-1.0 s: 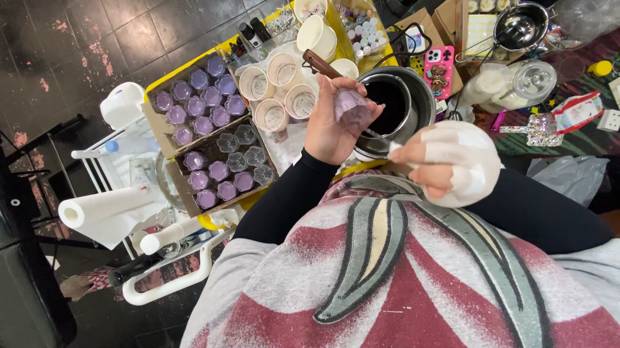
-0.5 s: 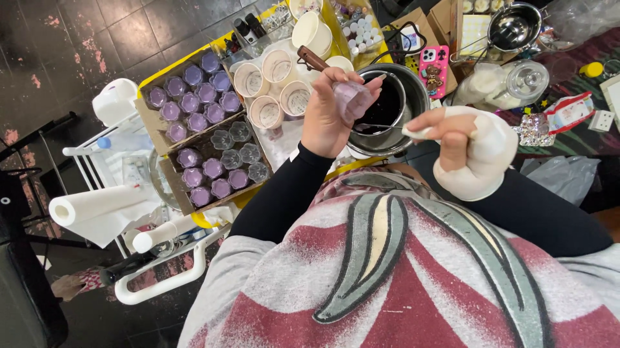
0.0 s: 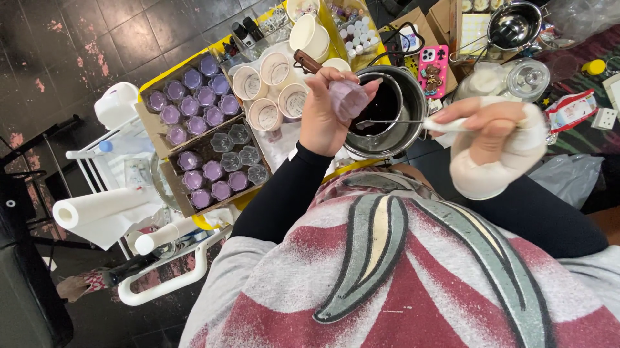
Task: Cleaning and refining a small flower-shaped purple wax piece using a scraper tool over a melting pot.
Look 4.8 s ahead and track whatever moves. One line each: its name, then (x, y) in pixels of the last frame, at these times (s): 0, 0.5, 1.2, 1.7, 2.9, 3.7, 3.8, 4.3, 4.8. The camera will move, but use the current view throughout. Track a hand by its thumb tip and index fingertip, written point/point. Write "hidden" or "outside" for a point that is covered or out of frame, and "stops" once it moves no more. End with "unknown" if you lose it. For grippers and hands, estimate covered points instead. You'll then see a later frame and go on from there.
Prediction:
small purple flower-shaped wax mold: (347, 100) (346, 106) (346, 106) (354, 105) (341, 103) (334, 105) (333, 104) (332, 104) (348, 99)
white-handled metal scraper tool: (426, 123) (382, 132) (387, 142) (392, 148) (404, 126) (433, 123) (425, 135) (462, 122) (429, 93)
left hand: (308, 81)/(340, 79) (303, 74)/(348, 77) (302, 75)/(347, 84) (309, 72)/(351, 88) (298, 79)/(334, 83) (297, 84)/(327, 83) (297, 85)/(327, 83) (297, 83)/(326, 84) (314, 78)/(340, 77)
right hand: (506, 130)/(480, 118) (398, 175)/(399, 160) (406, 182)/(409, 169) (408, 194)/(411, 174) (424, 150)/(418, 145) (457, 154)/(458, 145) (438, 160)/(443, 154) (522, 112)/(504, 125) (499, 49)/(477, 74)

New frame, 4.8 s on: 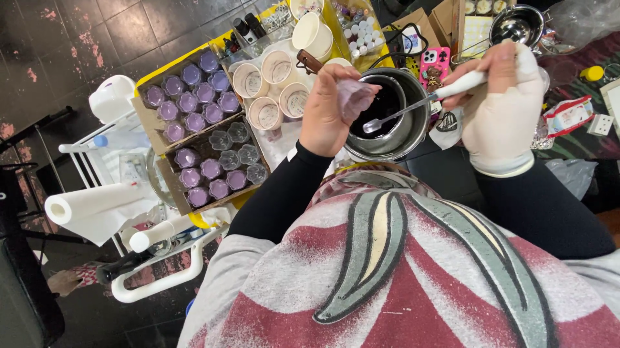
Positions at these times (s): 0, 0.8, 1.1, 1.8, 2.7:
small purple flower-shaped wax mold: (355, 98) (345, 98) (344, 101) (339, 99) (331, 100)
white-handled metal scraper tool: (436, 95) (413, 103) (376, 140) (390, 127) (367, 132)
left hand: (321, 76)/(346, 75) (302, 69)/(345, 72) (307, 71)/(341, 64) (298, 79)/(333, 74) (289, 80)/(323, 76)
right hand: (509, 52)/(485, 76) (480, 108)/(462, 109) (393, 189)/(398, 168) (420, 136)/(427, 138) (392, 150)/(395, 151)

